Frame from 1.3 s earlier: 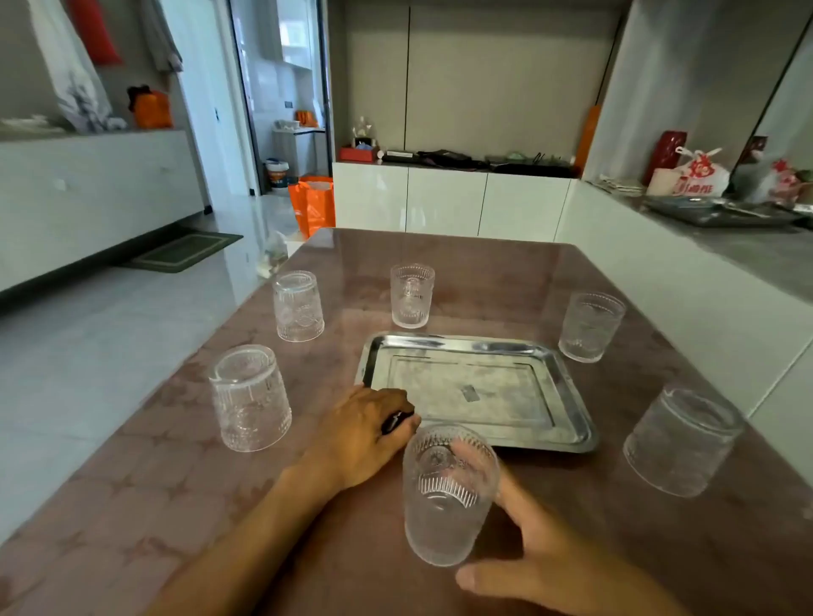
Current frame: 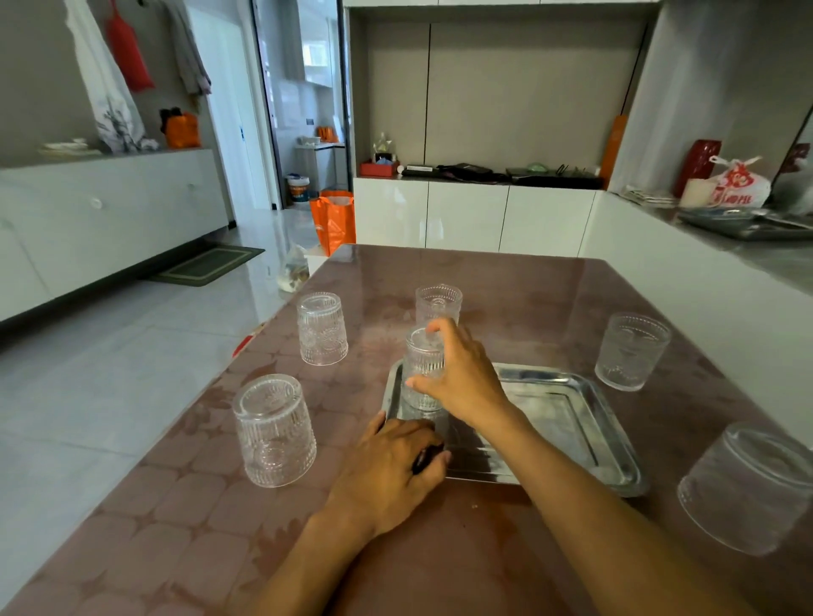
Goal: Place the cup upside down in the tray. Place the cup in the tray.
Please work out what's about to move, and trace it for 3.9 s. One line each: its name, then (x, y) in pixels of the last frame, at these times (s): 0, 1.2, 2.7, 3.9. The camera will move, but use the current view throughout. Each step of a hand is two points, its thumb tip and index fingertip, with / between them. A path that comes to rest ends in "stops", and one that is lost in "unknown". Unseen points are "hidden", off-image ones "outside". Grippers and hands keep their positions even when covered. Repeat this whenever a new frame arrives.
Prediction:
clear ribbed glass cup: (274, 431) (468, 407) (495, 364) (495, 364)
clear ribbed glass cup: (746, 489) (746, 489) (747, 485) (548, 374)
left hand: (450, 452)/(446, 447) (495, 466)/(472, 377) (407, 402)/(401, 418) (394, 411)/(394, 413)
right hand: (406, 380)/(432, 324) (449, 437)/(471, 372) (690, 481)/(779, 413) (603, 357)/(641, 331)

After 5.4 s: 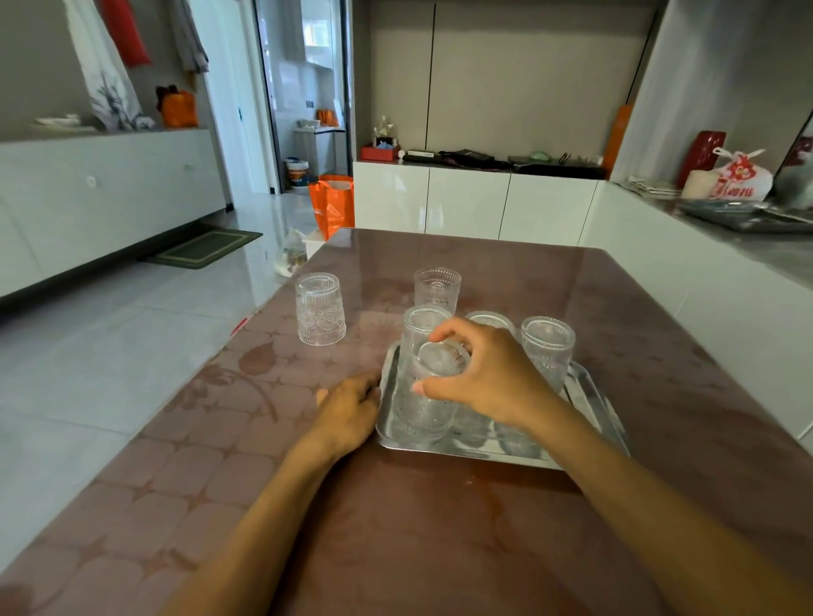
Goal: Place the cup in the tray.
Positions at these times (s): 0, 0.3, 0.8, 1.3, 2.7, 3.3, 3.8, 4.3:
clear ribbed glass cup: (320, 309) (320, 309) (320, 309) (349, 273) (488, 398) (488, 398) (488, 398) hidden
clear ribbed glass cup: (437, 291) (437, 291) (437, 291) (437, 291) (437, 291) (440, 286) (528, 262) (548, 348)
left hand: (375, 380)/(393, 383) (380, 385)/(400, 376) (342, 307)/(300, 265) (374, 280)/(334, 239) (368, 372)/(363, 357) (369, 371)/(363, 355) (456, 359)/(421, 266) (599, 395)/(553, 296)
right hand: (410, 388)/(425, 343) (397, 391)/(413, 345) (439, 422)/(459, 375) (468, 400)/(498, 355) (482, 299)/(490, 271) (447, 283)/(449, 285) (574, 279)/(568, 281) (542, 402)/(577, 310)

